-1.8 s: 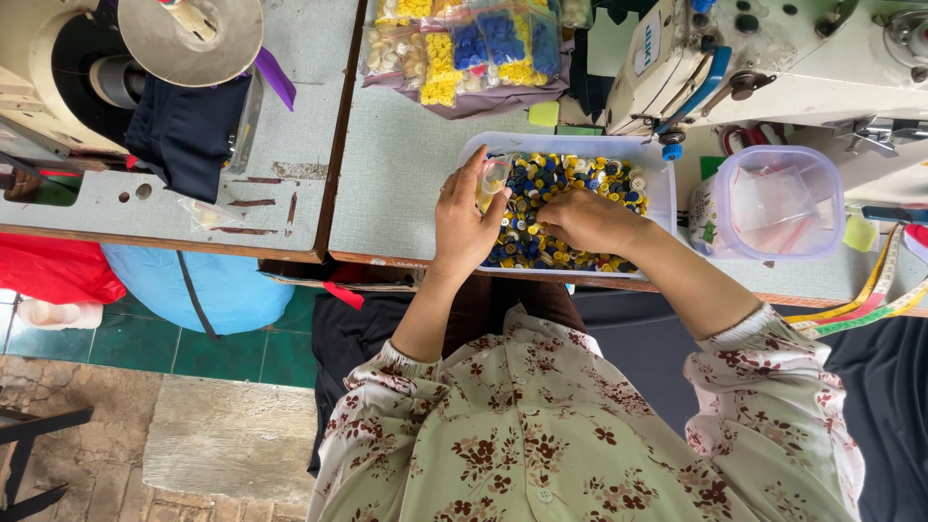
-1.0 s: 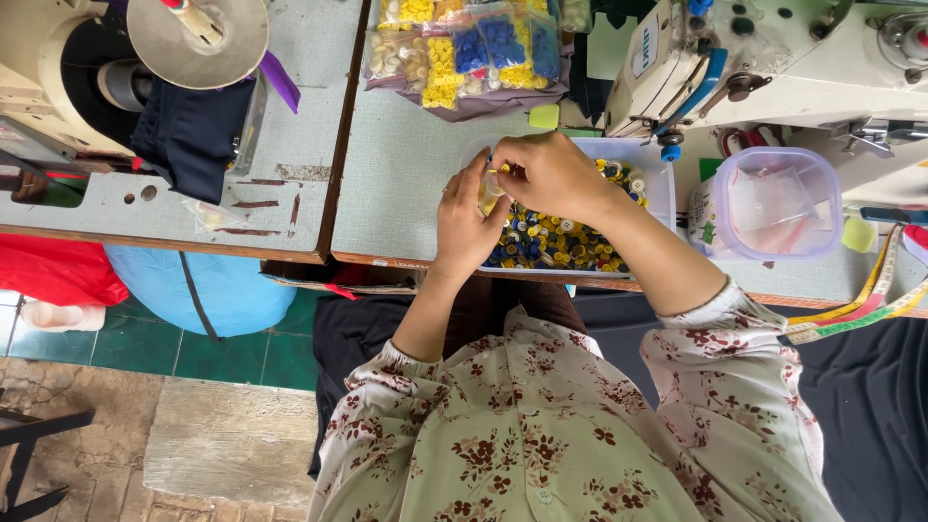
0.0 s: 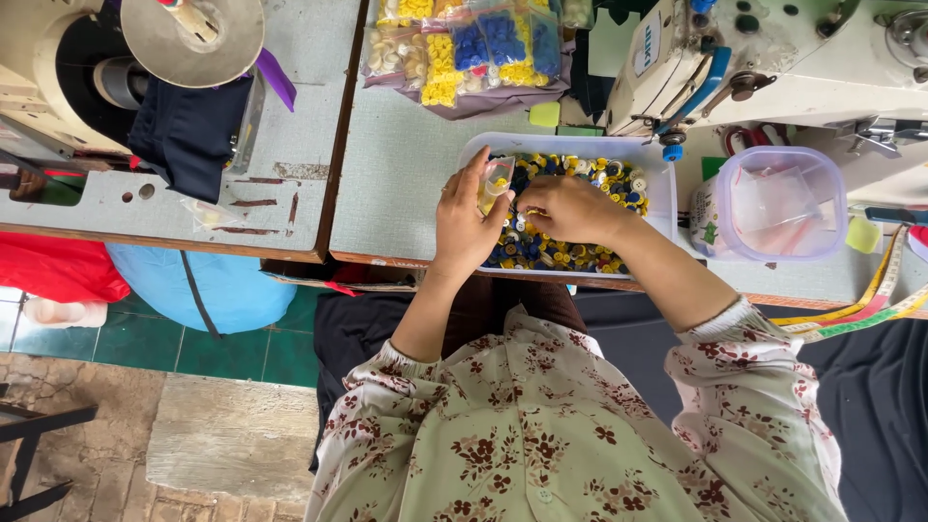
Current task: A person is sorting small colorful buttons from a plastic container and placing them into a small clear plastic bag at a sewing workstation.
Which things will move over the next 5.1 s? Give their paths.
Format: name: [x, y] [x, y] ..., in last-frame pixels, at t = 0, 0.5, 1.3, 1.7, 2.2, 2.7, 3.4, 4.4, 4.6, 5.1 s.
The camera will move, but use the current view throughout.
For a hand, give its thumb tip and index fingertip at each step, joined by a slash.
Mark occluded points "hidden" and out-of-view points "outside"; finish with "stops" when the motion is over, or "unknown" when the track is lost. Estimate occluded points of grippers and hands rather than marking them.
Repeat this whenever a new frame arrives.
right hand: [526, 213]/[518, 208] [530, 215]/[529, 216] [529, 219]/[527, 217] [528, 214]/[524, 215] [541, 193]/[534, 196] [516, 168]/[495, 169] [554, 199]/[552, 208] [553, 177]/[547, 181] [518, 174]/[506, 179] [561, 211]/[546, 209]

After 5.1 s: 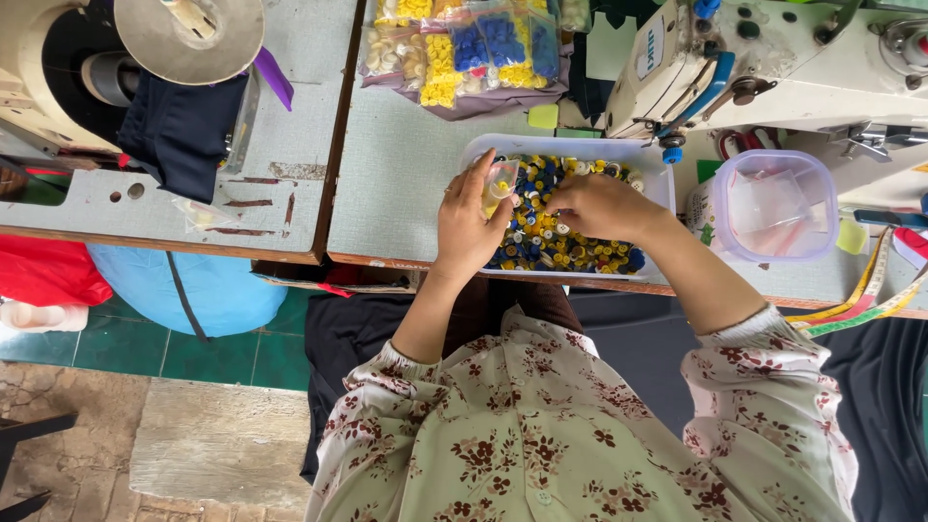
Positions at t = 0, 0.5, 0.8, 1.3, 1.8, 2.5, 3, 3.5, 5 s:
right hand: [560, 212]/[545, 210] [557, 202]/[552, 205] [565, 195]/[560, 187] [547, 228]/[540, 233] [543, 218]/[538, 226] [539, 180]/[527, 190] [547, 183]/[522, 181] [543, 228]/[533, 220] [539, 236]/[537, 239]

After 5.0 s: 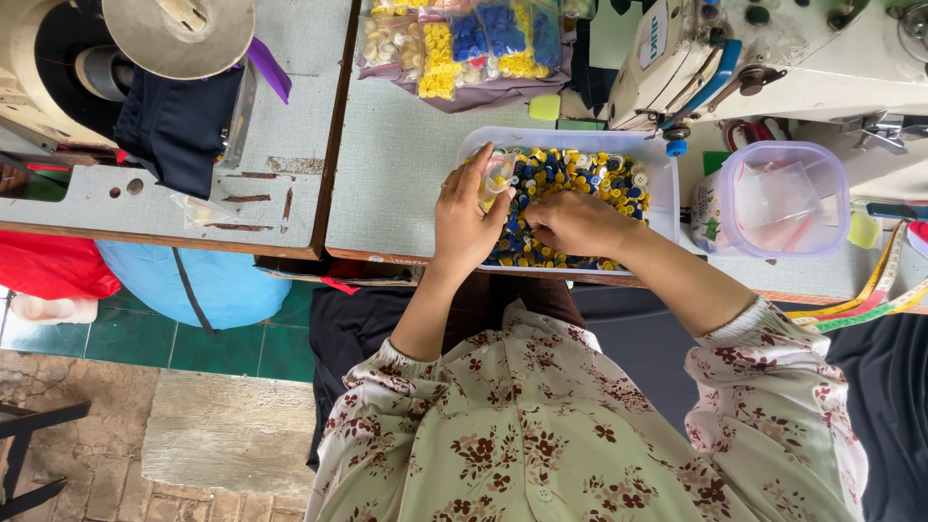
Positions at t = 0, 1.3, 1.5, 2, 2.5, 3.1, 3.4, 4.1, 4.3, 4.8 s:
right hand: [541, 231]/[538, 233] [538, 234]/[536, 231] [541, 225]/[539, 226] [542, 240]/[542, 235] [544, 210]/[539, 213] [518, 169]/[500, 168] [556, 199]/[546, 204] [536, 190]/[530, 194] [536, 190]/[534, 196] [539, 172]/[532, 171]

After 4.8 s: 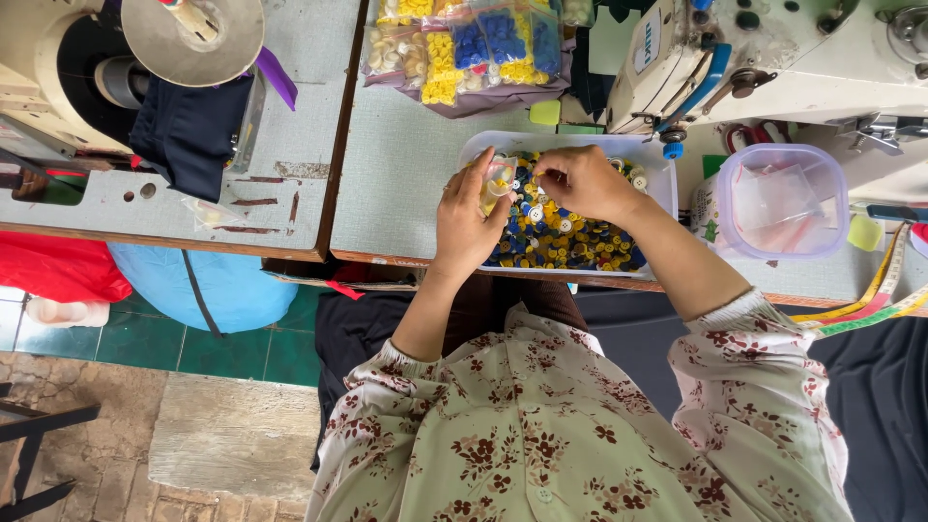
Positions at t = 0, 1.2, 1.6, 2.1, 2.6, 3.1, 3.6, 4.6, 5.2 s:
right hand: [541, 176]/[534, 175] [614, 185]/[592, 163] [534, 206]/[508, 186] [574, 188]/[565, 194] [543, 203]/[542, 199] [576, 193]/[568, 198] [562, 190]/[560, 188] [543, 211]/[537, 208] [557, 177]/[552, 175]

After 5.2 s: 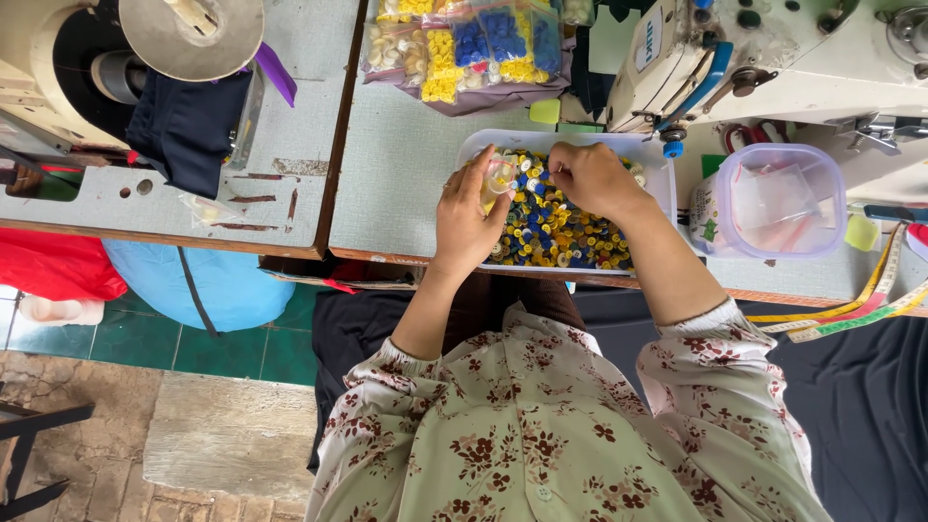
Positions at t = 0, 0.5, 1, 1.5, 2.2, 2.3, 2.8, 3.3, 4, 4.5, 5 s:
right hand: [556, 175]/[551, 174] [550, 175]/[543, 180] [529, 156]/[514, 153] [522, 230]/[516, 228] [528, 234]/[523, 236] [529, 222]/[523, 228] [538, 161]/[524, 154] [536, 202]/[528, 174] [540, 184]/[533, 184] [515, 210]/[510, 205] [514, 200]/[508, 198]

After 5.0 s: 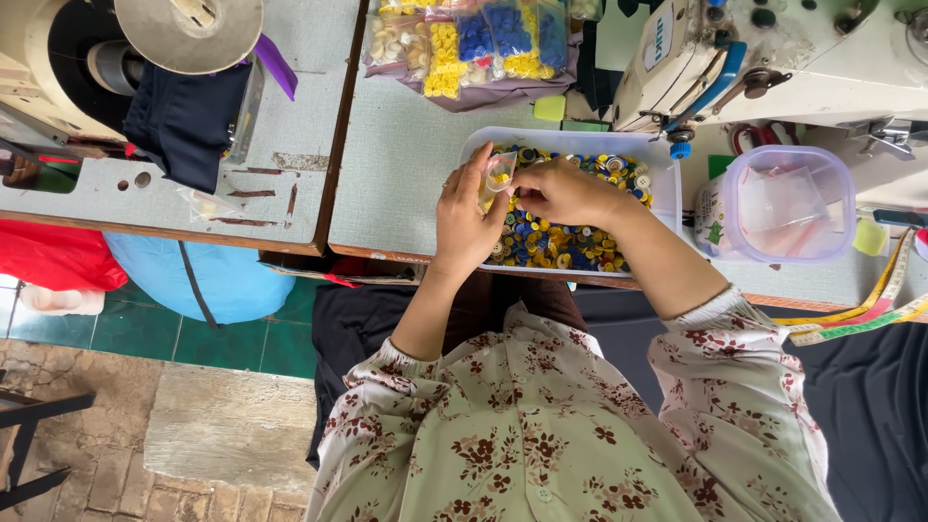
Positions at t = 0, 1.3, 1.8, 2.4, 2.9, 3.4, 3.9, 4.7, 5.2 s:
right hand: [516, 200]/[511, 198] [532, 143]/[527, 140] [531, 147]/[523, 141] [511, 195]/[507, 204] [528, 155]/[522, 153] [537, 201]/[530, 203] [537, 191]/[532, 187] [539, 211]/[536, 213] [531, 170]/[523, 168]

